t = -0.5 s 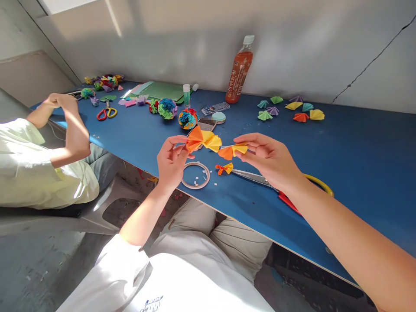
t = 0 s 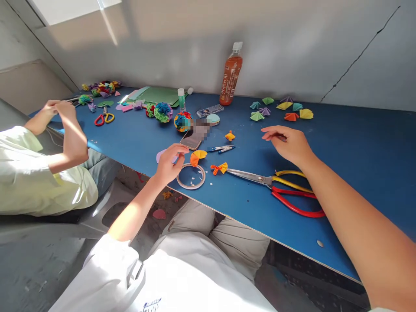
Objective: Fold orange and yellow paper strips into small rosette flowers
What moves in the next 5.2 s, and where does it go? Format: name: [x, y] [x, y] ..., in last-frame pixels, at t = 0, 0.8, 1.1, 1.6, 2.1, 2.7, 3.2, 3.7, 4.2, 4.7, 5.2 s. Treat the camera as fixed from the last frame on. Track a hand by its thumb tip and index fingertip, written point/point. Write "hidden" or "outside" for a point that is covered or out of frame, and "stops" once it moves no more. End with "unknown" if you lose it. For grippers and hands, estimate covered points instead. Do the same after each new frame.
large orange and yellow paper rosette: [198, 157] [218, 108] [214, 120] [217, 133] [206, 119] [210, 122] [208, 125] [209, 124] [210, 127] stops
small orange and yellow folded paper piece: [229, 136] [229, 136] [229, 136] [229, 136] [233, 129] [240, 129] [242, 130] [239, 132] stops
left hand: [184, 153]/[189, 152] [220, 113]/[219, 109] [201, 107]/[210, 117] [216, 137]/[222, 126] [205, 104]/[214, 114] [209, 116]/[219, 112] [209, 111]/[216, 117] [209, 112]/[216, 116] [212, 112]/[220, 119] [213, 109]/[215, 125] [210, 109]/[222, 122]
right hand: [268, 137]/[256, 134] [260, 139]/[260, 141] [262, 139]/[261, 142] [254, 140]/[245, 138] [229, 130]/[229, 128] [236, 122]/[232, 124] [241, 118]/[232, 126] [239, 120]/[230, 127] [232, 124]/[229, 129] [239, 117]/[230, 127] [242, 115]/[231, 127]

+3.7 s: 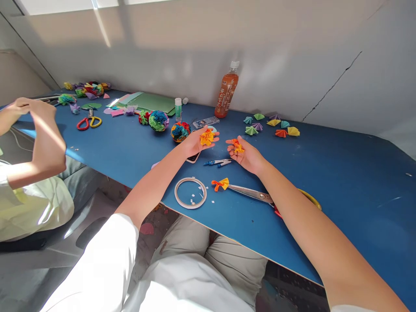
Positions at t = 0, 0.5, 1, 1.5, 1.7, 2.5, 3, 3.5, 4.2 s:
large orange and yellow paper rosette: [207, 137] [208, 140] [207, 142] [209, 142] [210, 142] [208, 143] [212, 142] [215, 141] [206, 131]
small orange and yellow folded paper piece: [220, 184] [220, 184] [220, 184] [220, 184] [220, 184] [212, 162] hidden hidden hidden
small orange and yellow folded paper piece: [237, 146] [236, 149] [237, 147] [238, 147] [237, 147] [222, 159] hidden hidden hidden
left hand: [208, 125]/[214, 129] [211, 125]/[219, 132] [212, 122]/[214, 138] [210, 122]/[221, 136] [210, 123]/[221, 137] [214, 127]/[218, 136] [231, 135]/[235, 146] [220, 126]/[218, 139] [214, 125]/[209, 125]
right hand: [237, 135]/[229, 141] [230, 138]/[227, 143] [237, 132]/[229, 141] [241, 131]/[229, 141] [241, 131]/[228, 142] [213, 163]/[219, 166] [216, 151]/[211, 139] unknown

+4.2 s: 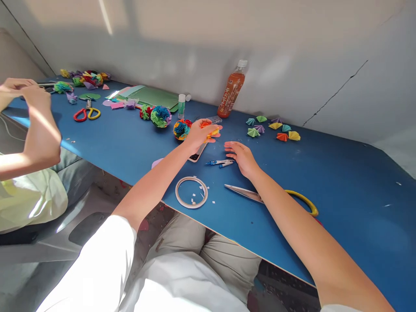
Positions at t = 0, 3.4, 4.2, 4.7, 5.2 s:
yellow folded paper petal: [294, 135] [294, 135] [293, 135] [297, 137] [299, 127]
left hand: [219, 124]/[214, 124] [174, 196]/[168, 201] [194, 124]/[195, 126] [194, 123]/[195, 124] [191, 120]/[193, 118]
right hand: [227, 140]/[224, 142] outside [293, 126]/[295, 127] [292, 125]/[297, 124] [288, 115]/[289, 115]

